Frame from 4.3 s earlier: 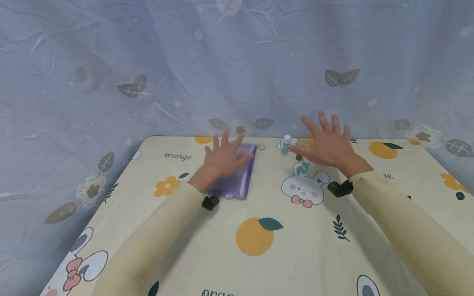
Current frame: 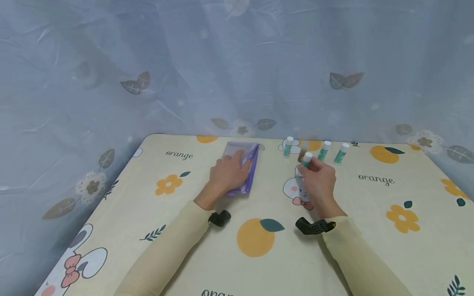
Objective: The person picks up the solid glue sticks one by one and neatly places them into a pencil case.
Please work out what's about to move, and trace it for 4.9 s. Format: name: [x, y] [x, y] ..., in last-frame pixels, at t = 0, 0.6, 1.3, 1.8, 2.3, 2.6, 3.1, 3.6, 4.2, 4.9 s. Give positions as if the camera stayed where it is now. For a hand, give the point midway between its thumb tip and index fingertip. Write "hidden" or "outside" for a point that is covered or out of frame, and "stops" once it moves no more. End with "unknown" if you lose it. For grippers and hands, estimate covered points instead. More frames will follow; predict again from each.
green glue stick with white cap: [306, 161] [298, 158] [284, 154] [275, 153] [268, 153] [265, 153] [260, 155] [257, 157] [255, 157] [252, 159]
right hand: [303, 160] [294, 157] [280, 153] [271, 153] [264, 152] [261, 151] [256, 152] [252, 154] [249, 159] [249, 161]

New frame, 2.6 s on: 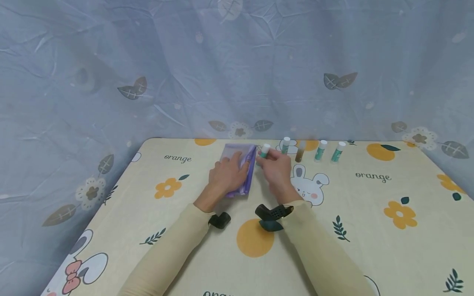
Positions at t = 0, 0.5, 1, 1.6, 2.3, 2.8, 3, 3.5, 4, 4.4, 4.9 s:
green glue stick with white cap: [263, 154] [257, 157] [254, 158] [253, 158] [250, 161] hidden hidden hidden hidden hidden hidden
right hand: [259, 152] [254, 153] [250, 155] [247, 160] [247, 162] [245, 163] [244, 163] [244, 163] [255, 156] [263, 149] [276, 135]

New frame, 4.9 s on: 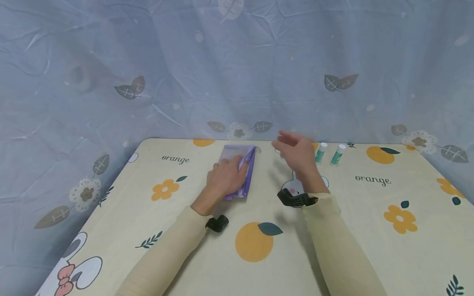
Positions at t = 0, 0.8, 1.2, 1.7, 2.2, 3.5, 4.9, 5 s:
right hand: [275, 136] [293, 128] [304, 126] [321, 122] [336, 121] [347, 129] [336, 148] [336, 148]

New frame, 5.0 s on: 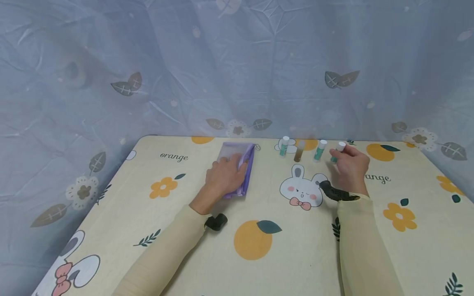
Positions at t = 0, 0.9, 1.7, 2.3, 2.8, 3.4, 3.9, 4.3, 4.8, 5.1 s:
green glue stick with white cap: [338, 151] [338, 151] [343, 141] [341, 133] [341, 128] [339, 124] [335, 124] [329, 125] [315, 126] [308, 127]
right hand: [336, 146] [336, 147] [340, 136] [339, 128] [339, 123] [337, 117] [335, 117] [328, 119] [313, 120] [305, 122]

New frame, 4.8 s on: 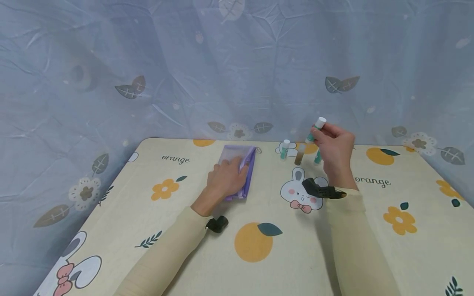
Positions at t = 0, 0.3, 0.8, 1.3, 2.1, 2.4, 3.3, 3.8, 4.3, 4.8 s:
green glue stick with white cap: [315, 130] [308, 131] [291, 134] [276, 140] [265, 144] [261, 148] [258, 154] [255, 160] [251, 166] [249, 164]
right hand: [314, 124] [306, 125] [288, 129] [274, 137] [262, 142] [259, 146] [255, 152] [253, 157] [248, 163] [243, 167]

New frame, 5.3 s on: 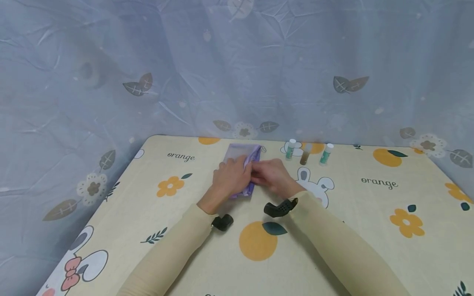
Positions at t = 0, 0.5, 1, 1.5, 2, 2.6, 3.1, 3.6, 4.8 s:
right hand: [248, 166] [249, 164] [253, 161] [258, 151] [261, 147] [268, 142] [281, 139] [298, 135] [338, 127]

